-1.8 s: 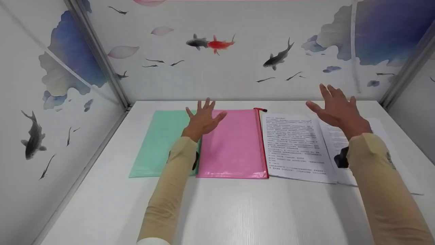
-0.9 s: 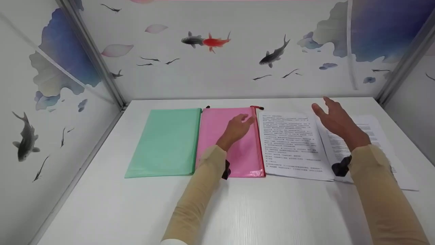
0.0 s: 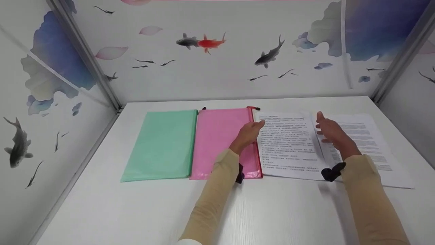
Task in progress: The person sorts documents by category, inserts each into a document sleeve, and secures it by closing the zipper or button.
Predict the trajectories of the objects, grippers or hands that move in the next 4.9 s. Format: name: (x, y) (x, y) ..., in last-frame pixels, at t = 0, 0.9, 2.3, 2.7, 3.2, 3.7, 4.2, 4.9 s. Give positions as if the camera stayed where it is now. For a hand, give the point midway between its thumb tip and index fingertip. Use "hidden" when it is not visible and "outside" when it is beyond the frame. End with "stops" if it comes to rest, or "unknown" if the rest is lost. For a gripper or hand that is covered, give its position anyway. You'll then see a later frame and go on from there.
pink zippered document sleeve: (223, 141) (223, 141) (223, 141) (223, 142) (216, 141) (214, 166) (211, 169) (204, 171)
Chinese-text paper document: (290, 144) (291, 148) (301, 129) (304, 127) (303, 128) (302, 129) (302, 130) (291, 134)
left hand: (266, 123) (267, 127) (256, 140) (256, 141) (251, 143) (251, 140) (252, 132) (247, 130)
right hand: (320, 118) (316, 135) (330, 120) (333, 118) unknown

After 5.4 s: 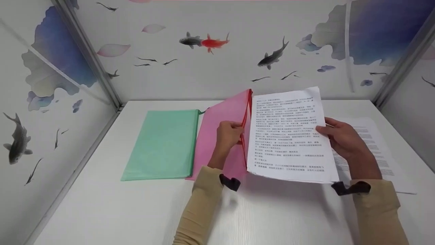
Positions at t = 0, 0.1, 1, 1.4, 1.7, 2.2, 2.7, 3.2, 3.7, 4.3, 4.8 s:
Chinese-text paper document: (288, 134) (288, 134) (285, 127) (285, 125) (281, 125) (268, 128) (262, 130) (261, 129) (257, 131) (254, 129) (254, 129)
right hand: (318, 122) (318, 122) (311, 108) (310, 107) (306, 107) (296, 110) (291, 115) (296, 122) (290, 125) (278, 125) (270, 125)

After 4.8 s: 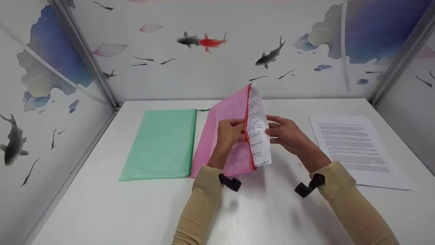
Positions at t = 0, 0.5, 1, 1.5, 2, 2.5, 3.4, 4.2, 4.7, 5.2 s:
pink zippered document sleeve: (214, 135) (215, 135) (216, 135) (216, 135) (216, 136) (216, 137) (215, 139) (222, 139) (225, 141) (228, 140)
Chinese-text paper document: (252, 128) (252, 128) (253, 127) (217, 142) (218, 143) (215, 144) (214, 143) (220, 141) (223, 141) (227, 140)
left hand: (249, 122) (251, 123) (251, 124) (251, 124) (251, 125) (250, 127) (251, 130) (256, 138) (258, 143) (259, 147)
right hand: (268, 124) (260, 126) (256, 129) (255, 130) (255, 130) (260, 121) (256, 89) (258, 90) (259, 95) (259, 95)

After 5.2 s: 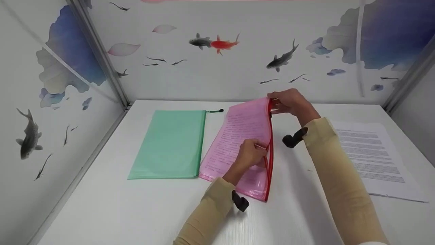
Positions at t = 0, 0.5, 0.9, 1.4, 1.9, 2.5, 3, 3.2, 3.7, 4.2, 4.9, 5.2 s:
left hand: (269, 151) (267, 153) (269, 153) (276, 125) (277, 117) (275, 118) (278, 118) (278, 119) (277, 124) (277, 129) (276, 141) (275, 147)
right hand: (271, 98) (274, 101) (276, 101) (274, 101) (273, 102) (272, 103) (272, 103) (272, 102) (273, 102) (275, 101) (278, 96) (279, 95)

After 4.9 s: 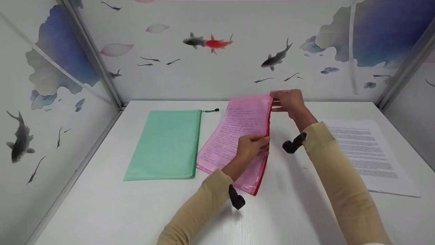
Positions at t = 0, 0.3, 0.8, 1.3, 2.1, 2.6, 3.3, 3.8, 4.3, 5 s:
pink zippered document sleeve: (234, 140) (234, 139) (239, 139) (242, 139) (247, 139) (251, 141) (255, 143) (262, 144) (266, 145) (268, 150)
Chinese-text paper document: (233, 140) (234, 139) (237, 139) (242, 139) (246, 139) (250, 141) (254, 143) (261, 144) (265, 145) (267, 149)
left hand: (271, 139) (270, 145) (268, 155) (266, 169) (263, 185) (261, 197) (258, 214) (256, 196) (249, 184) (213, 147)
right hand: (273, 95) (274, 93) (276, 93) (279, 92) (288, 93) (293, 93) (299, 97) (310, 108) (313, 121) (323, 124)

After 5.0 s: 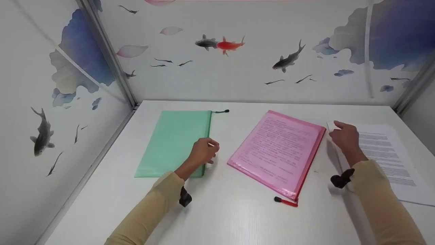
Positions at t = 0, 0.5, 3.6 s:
left hand: (223, 147) (205, 133) (203, 137)
right hand: (336, 127) (368, 135) unknown

